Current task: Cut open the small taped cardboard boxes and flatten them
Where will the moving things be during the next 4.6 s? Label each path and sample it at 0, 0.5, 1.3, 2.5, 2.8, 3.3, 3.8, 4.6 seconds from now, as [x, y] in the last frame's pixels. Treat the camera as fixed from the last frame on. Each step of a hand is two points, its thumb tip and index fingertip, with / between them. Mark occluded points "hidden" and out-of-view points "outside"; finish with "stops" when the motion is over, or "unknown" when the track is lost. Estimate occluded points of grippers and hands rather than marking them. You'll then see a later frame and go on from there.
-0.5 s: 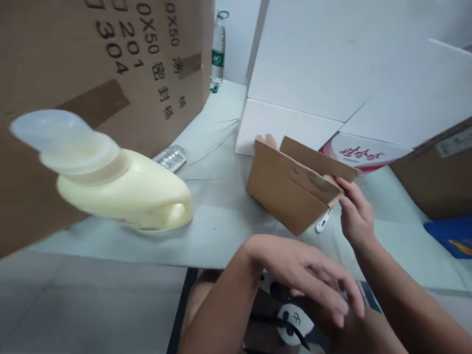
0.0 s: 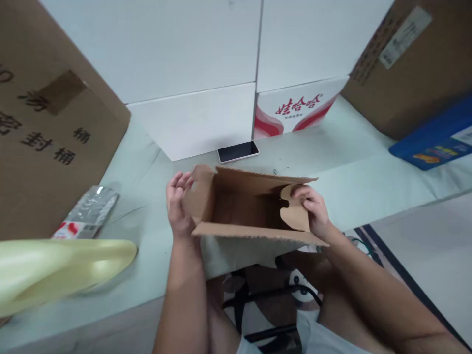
small brown cardboard box: [251, 205] [298, 211] [304, 209] [235, 170] [232, 169] [236, 165] [264, 165] [291, 189]
white utility knife: [281, 191] [281, 191] hidden [290, 184] [289, 186] [280, 164] [313, 155] [321, 179]
left hand: [184, 182]/[183, 175] [232, 192]/[225, 173] [235, 198]/[234, 194] [201, 187]/[203, 185] [200, 186]/[197, 180] [216, 178]/[217, 179] [232, 191]/[241, 187] [274, 218]/[274, 202]
right hand: [302, 198]/[292, 196] [329, 200]/[316, 185] [367, 238]/[323, 201] [295, 194]/[291, 187] [296, 195]/[290, 189] [283, 171]/[274, 176] [329, 171]/[296, 172] [328, 198]/[311, 184]

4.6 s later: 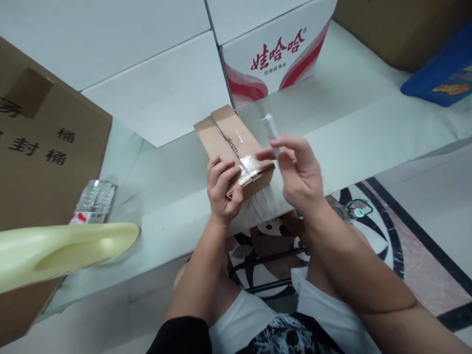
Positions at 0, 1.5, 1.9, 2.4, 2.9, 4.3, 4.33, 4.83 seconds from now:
white utility knife: [272, 136] [261, 209] [268, 213] [286, 208] [293, 210] [298, 207] [299, 207] [284, 219]
left hand: [240, 186]/[242, 171] [239, 188]/[238, 176] [240, 188]/[238, 176] [241, 187]/[238, 175] [244, 190]/[240, 175] [256, 188]/[240, 167] [255, 188]/[239, 166] [250, 187]/[235, 159]
right hand: [280, 155]/[264, 143] [248, 196]/[241, 195] [253, 197]/[247, 202] [265, 194]/[252, 192] [274, 199]/[264, 205] [277, 198]/[267, 184] [277, 198]/[268, 184] [267, 199]/[260, 202]

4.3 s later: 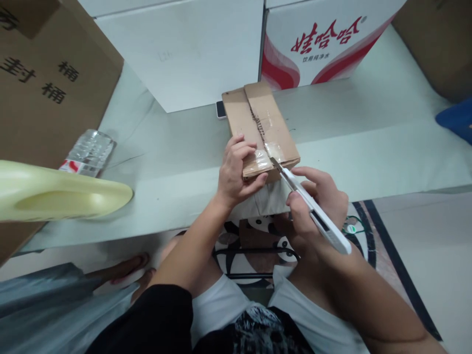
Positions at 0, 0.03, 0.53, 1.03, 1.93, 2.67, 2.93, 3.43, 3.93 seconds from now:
small brown cardboard box: [260, 131] [260, 131] [259, 130] [260, 129] [265, 135] [233, 130] [242, 130] [262, 121] [272, 129]
white utility knife: [313, 208] [313, 208] [293, 217] [294, 212] hidden [290, 151] stops
left hand: [267, 179]/[257, 153] [267, 179]/[257, 152] [263, 176]/[255, 143] [262, 173]/[263, 142] [269, 176]/[265, 147] [189, 149]/[197, 148] [221, 160]/[208, 144] [212, 149]/[205, 139] unknown
right hand: [291, 194]/[285, 178] [291, 194]/[286, 178] [280, 194]/[274, 195] [277, 188]/[267, 180] unknown

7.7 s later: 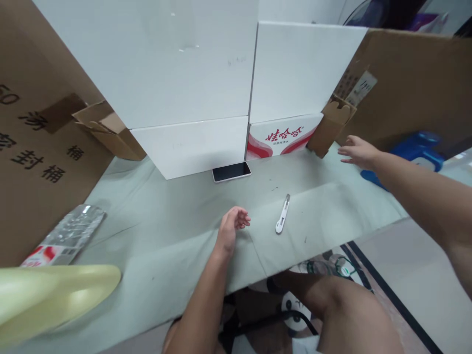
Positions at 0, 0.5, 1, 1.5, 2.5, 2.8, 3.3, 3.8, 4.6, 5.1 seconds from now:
small brown cardboard box: [112, 133] [112, 133] [110, 138] [102, 179] [243, 264] [249, 272] [293, 278] [285, 279] [261, 286] [250, 314]
left hand: [240, 207]/[246, 215] [205, 216]/[217, 222] [159, 235]/[175, 246] [126, 246]/[133, 242] [179, 230]/[179, 212] [184, 251]/[195, 232] [231, 258]/[223, 233] [230, 251]/[219, 224] [249, 282]/[230, 246] [207, 329]/[215, 288]

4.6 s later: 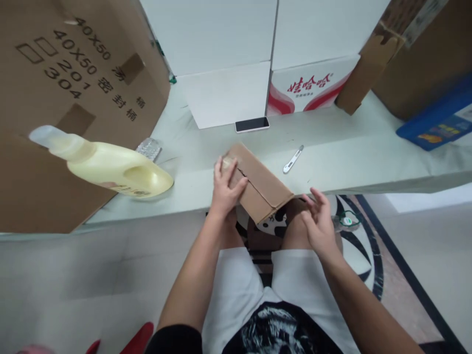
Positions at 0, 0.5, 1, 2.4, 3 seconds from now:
small brown cardboard box: [256, 184] [245, 192] [260, 169] stops
white utility knife: [293, 159] [293, 159] [293, 159] [282, 145] [275, 150]
left hand: [248, 182]/[238, 163] [219, 202]/[227, 193] [238, 172]/[228, 159] [260, 164]/[235, 141] [259, 165]/[234, 144]
right hand: [297, 213]/[304, 192] [277, 223]/[278, 201] [275, 201]/[265, 190] [269, 145]/[271, 142] [266, 140]/[262, 146]

